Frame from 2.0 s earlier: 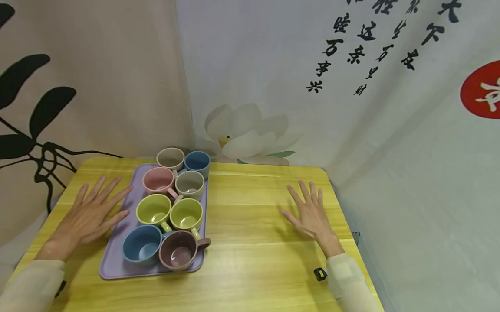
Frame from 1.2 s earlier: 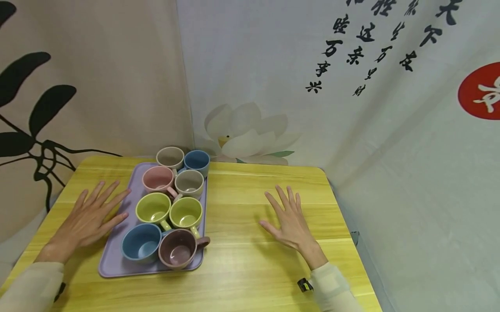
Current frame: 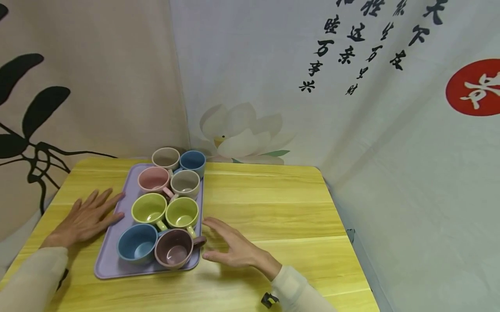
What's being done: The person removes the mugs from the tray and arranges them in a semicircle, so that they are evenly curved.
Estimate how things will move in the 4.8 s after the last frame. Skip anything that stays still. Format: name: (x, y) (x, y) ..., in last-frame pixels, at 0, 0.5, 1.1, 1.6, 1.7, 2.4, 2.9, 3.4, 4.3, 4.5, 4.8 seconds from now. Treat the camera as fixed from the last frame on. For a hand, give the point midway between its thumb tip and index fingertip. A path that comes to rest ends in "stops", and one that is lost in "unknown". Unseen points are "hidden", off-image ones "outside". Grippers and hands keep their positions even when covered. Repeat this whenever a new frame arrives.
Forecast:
mauve purple mug: (175, 249) (175, 249) (178, 248) (177, 248) (177, 248) (190, 247) (221, 233) (250, 215) (281, 199) (288, 198) (300, 199)
right hand: (198, 237) (196, 244) (196, 251) (197, 252) (197, 252) (211, 253) (237, 241) (262, 229) (286, 215) (291, 215) (298, 217)

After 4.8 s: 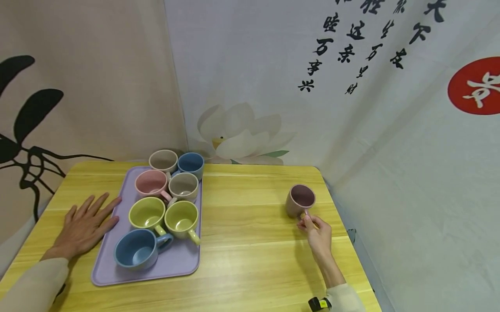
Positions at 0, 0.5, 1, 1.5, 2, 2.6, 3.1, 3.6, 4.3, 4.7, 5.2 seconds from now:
mauve purple mug: (301, 200) (319, 207) (322, 214) stops
right hand: (298, 218) (302, 219) (301, 224) (300, 223) (299, 223) (296, 222) (248, 220) (203, 235) (187, 240) stops

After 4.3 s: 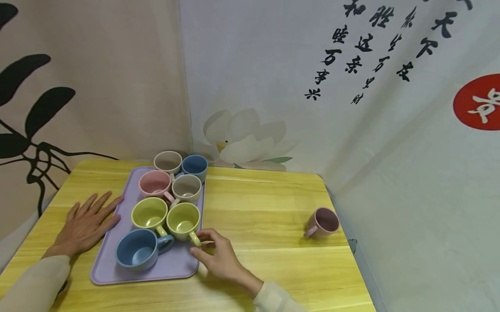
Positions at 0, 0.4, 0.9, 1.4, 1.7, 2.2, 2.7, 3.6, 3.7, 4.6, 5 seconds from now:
yellow-green mug: (184, 221) (184, 221) (184, 221) (186, 221) (191, 220) (221, 209) (244, 202) (274, 196) (276, 196) (295, 194) (302, 196)
right hand: (188, 242) (190, 244) (189, 245) (192, 243) (199, 243) (223, 234) (240, 225) (261, 213) (262, 212) (277, 206) (281, 205)

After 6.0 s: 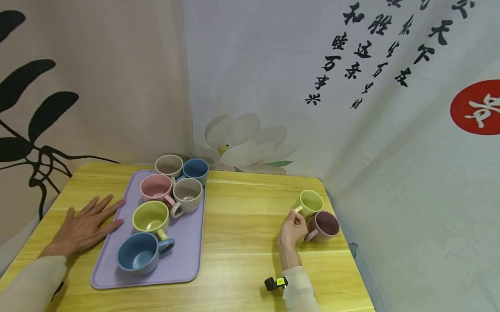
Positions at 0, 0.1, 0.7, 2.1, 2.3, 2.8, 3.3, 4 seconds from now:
right hand: (288, 210) (288, 209) (290, 208) (272, 220) (255, 219) (206, 231) (170, 247) (163, 253)

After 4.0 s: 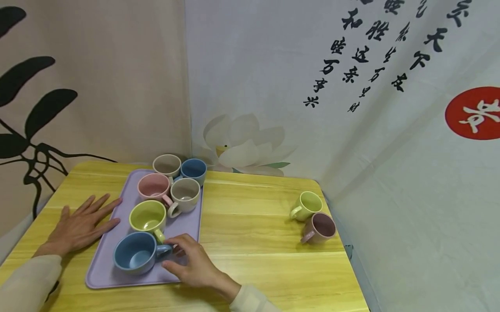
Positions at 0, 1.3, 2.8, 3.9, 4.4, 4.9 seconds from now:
blue mug: (136, 253) (140, 254) (208, 218) (253, 190) (271, 188) (283, 188)
right hand: (160, 253) (164, 263) (218, 236) (248, 208) (260, 203) (268, 200)

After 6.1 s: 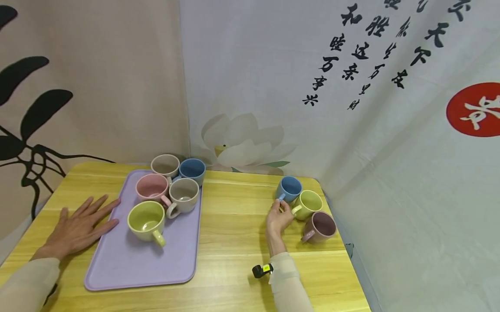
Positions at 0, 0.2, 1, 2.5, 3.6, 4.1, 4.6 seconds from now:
right hand: (273, 200) (273, 200) (271, 199) (216, 207) (153, 244) stops

